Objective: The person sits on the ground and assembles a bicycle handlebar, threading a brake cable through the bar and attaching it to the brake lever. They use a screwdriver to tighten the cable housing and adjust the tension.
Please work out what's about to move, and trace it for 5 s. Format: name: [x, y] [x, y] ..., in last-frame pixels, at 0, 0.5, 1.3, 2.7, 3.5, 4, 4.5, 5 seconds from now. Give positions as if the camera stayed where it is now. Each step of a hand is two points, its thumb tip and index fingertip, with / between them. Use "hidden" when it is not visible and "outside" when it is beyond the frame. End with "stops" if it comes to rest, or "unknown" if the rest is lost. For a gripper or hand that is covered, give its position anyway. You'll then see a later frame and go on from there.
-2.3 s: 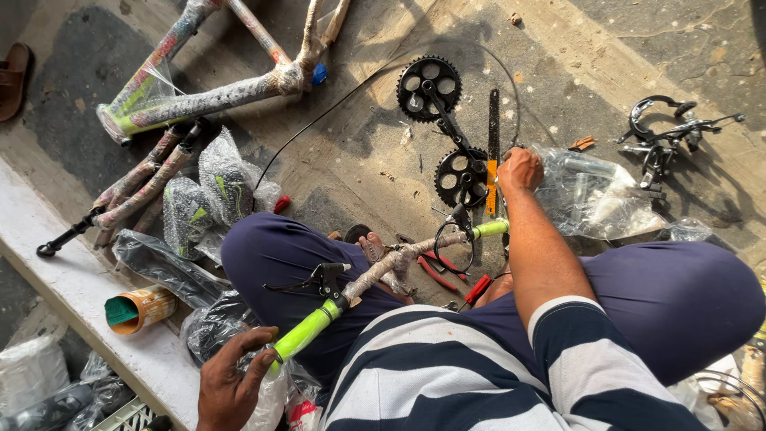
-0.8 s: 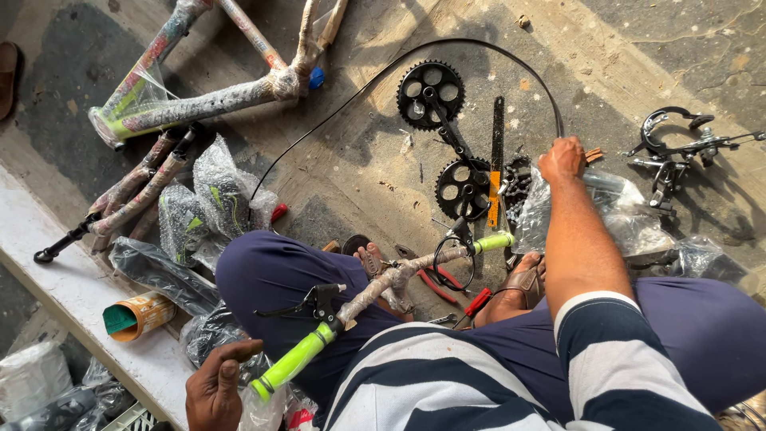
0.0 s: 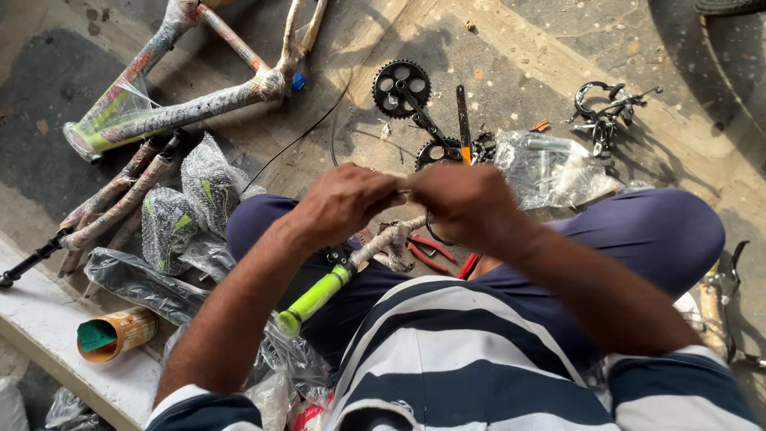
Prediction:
handlebar with green grips: [385, 239] [385, 239] [385, 239] [382, 241] [396, 156] [399, 161] [399, 167] [402, 166]
black brake cable housing: [348, 81] [276, 114] [284, 121] [282, 99] [252, 95] [287, 144] [273, 149] [271, 119]
thin silver inner brake cable: hidden [386, 175] [408, 176] [494, 280] [545, 235] [536, 261] [491, 116] [510, 194]
left hand: [395, 203]/[403, 194] [347, 162]/[355, 146] [326, 191]/[335, 180] [249, 214]/[249, 212] [208, 196]/[216, 198] [391, 155]/[337, 119] [367, 162]/[349, 145] [369, 164]/[352, 153]
right hand: [417, 196]/[408, 189] [503, 175]/[498, 160] [521, 138]/[505, 139] [347, 277]/[329, 238] [386, 155]/[385, 151] [395, 191]/[394, 172] [441, 135]/[433, 109] [509, 179]/[518, 156]

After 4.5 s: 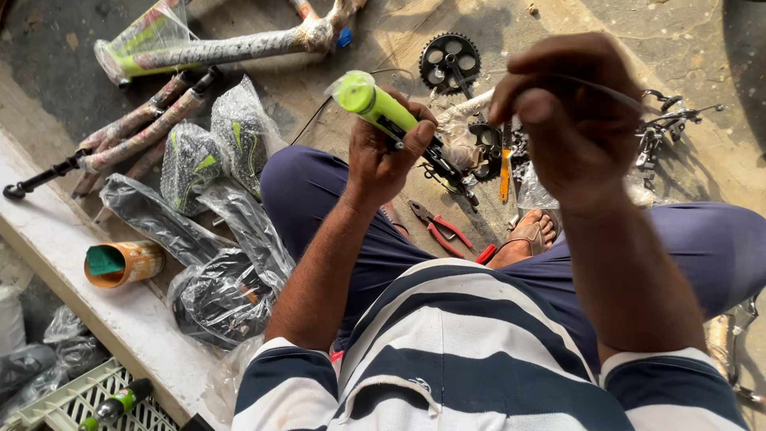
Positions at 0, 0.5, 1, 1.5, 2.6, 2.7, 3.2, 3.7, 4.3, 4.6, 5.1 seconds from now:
handlebar with green grips: [443, 144] [439, 140] [437, 138] [441, 138] [467, 132] [456, 123] [444, 122] [442, 117] [440, 116] [442, 119] [444, 122]
black brake cable housing: [330, 98] [335, 65] [326, 65] [332, 64] [355, 80] [355, 79] [345, 85] [343, 92] stops
thin silver inner brake cable: [604, 90] [600, 178] [596, 250] [588, 266] [518, 142] [516, 137] [521, 108] [461, 228] [409, 177] [431, 153] [412, 198]
left hand: [426, 128]/[408, 108] [431, 130]/[412, 117] [434, 132]/[421, 119] [440, 135]/[422, 123] [436, 77]/[417, 68] [443, 76]/[422, 66] [436, 66]/[413, 53] [432, 60]/[410, 49] [426, 58]/[404, 51] [428, 62]/[407, 51] [428, 67]/[406, 54]
right hand: [542, 104]/[535, 75] [595, 164]/[613, 140] [495, 190]/[496, 186] [477, 185]/[475, 180] [456, 177]/[467, 174] [457, 157]/[471, 160] [452, 138]/[462, 131] [457, 140]/[455, 153] [444, 152]/[447, 151] [434, 174]/[441, 182] [494, 109]/[489, 96]

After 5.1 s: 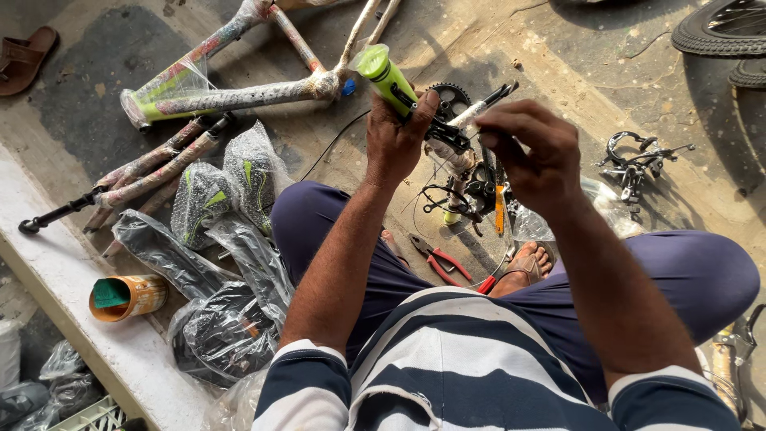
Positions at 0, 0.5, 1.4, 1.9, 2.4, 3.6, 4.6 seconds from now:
handlebar with green grips: [444, 148] [444, 148] [447, 143] [443, 143] [439, 143] [415, 246] [415, 246]
black brake cable housing: [357, 119] [356, 116] [360, 111] [356, 115] [356, 117] [328, 132] [355, 131]
thin silver inner brake cable: [416, 210] [404, 206] [406, 200] [403, 192] [412, 201] [680, 91] [608, 374]
left hand: [430, 99]/[411, 89] [435, 97]/[416, 89] [442, 94]/[422, 85] [431, 94]/[408, 84] [428, 98]/[404, 87] [350, 380]/[344, 314] [452, 186]/[455, 191]
right hand: [488, 132]/[484, 121] [466, 132]/[460, 129] [448, 140]/[469, 140] [453, 152]/[454, 158] [450, 153]/[458, 161] [693, 113]/[690, 99] [494, 193]/[479, 188]

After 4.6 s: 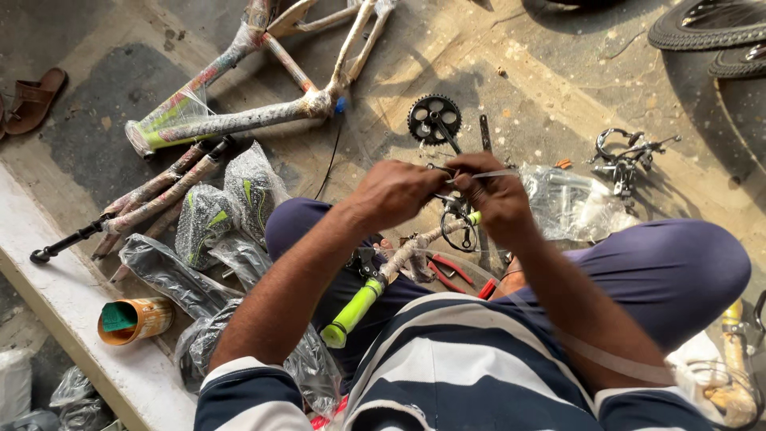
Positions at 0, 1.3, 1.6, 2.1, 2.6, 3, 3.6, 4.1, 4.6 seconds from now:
black brake cable housing: [336, 138] [385, 105] [387, 106] [385, 109] [391, 112] [378, 118] [351, 128] [361, 112] [512, 98]
thin silver inner brake cable: [592, 353] [575, 343] [573, 343] [576, 349] [583, 354] [582, 346] [577, 347] [627, 298] [565, 334]
left hand: [432, 183]/[436, 188] [449, 186]/[466, 157] [447, 186]/[465, 164] [452, 190]/[463, 173] [450, 191]/[463, 175] [452, 190]/[461, 181] [442, 176]/[450, 168] [444, 174]/[450, 167] [508, 193]/[529, 166]
right hand: [470, 186]/[456, 183] [489, 181]/[498, 168] [494, 179]/[505, 164] [488, 184]/[496, 173] [487, 185]/[493, 173] [465, 189]/[466, 174] [564, 169]/[557, 156] [474, 177]/[477, 154] [546, 136]/[529, 137]

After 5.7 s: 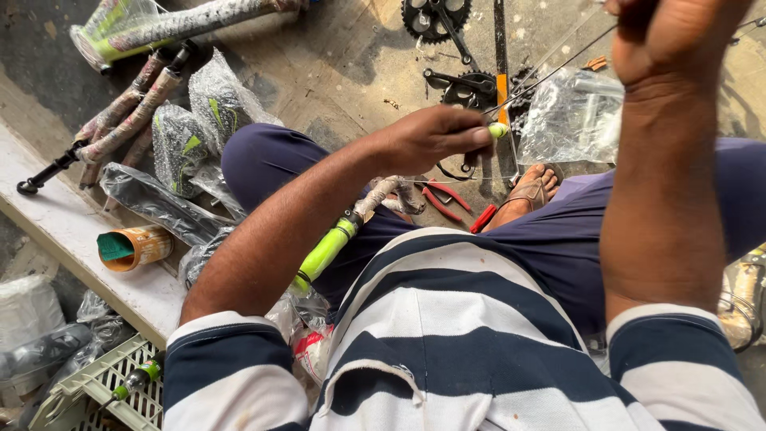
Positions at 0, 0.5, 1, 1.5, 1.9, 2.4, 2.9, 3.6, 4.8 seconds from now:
handlebar with green grips: [383, 190] [383, 190] [383, 190] [383, 190] [383, 190] [404, 189] [407, 191] [404, 192] [407, 183]
black brake cable housing: [574, 55] [524, 58] [602, 31] [633, 86] [636, 87] [621, 76] [621, 73] [580, 113] [558, 109]
thin silver inner brake cable: [461, 180] [461, 124] [428, 141] [323, 100] [314, 103] [321, 70] [321, 91] [299, 83] hidden
left hand: [490, 129]/[489, 145] [451, 121]/[444, 138] [440, 136]/[434, 132] [408, 146]/[409, 148] [408, 151]/[414, 141] [414, 163]/[422, 154] [419, 191]/[420, 162] [415, 175]/[415, 166] [418, 148]/[418, 146]

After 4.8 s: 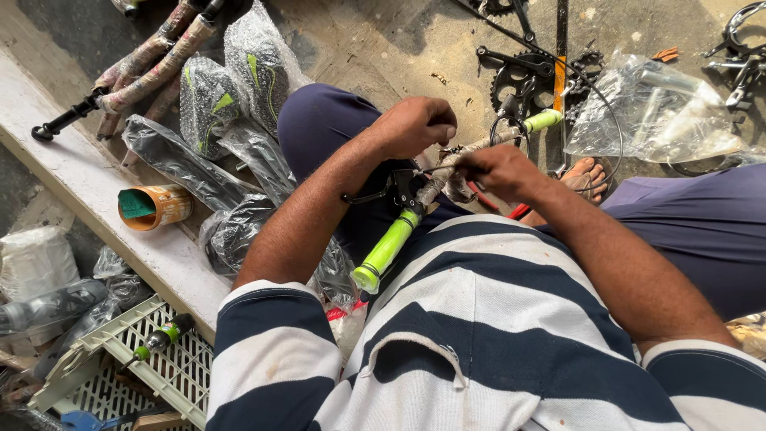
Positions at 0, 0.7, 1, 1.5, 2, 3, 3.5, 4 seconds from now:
black brake cable housing: [604, 102] [533, 79] [476, 68] [497, 87] [505, 110] [491, 108] [476, 162] [481, 130]
left hand: [452, 132]/[450, 129] [480, 146]/[481, 148] [436, 105]/[439, 121] [471, 111]/[476, 135] [454, 98]/[447, 121] [459, 104]/[452, 133] [475, 113]/[457, 138] [461, 97]/[446, 127]
right hand: [464, 173]/[455, 172] [536, 153]/[539, 134] [763, 92]/[757, 81] [513, 121]/[524, 122] [697, 122]/[688, 111] [471, 115]/[479, 71] [491, 137]/[476, 121] [536, 94]/[532, 85]

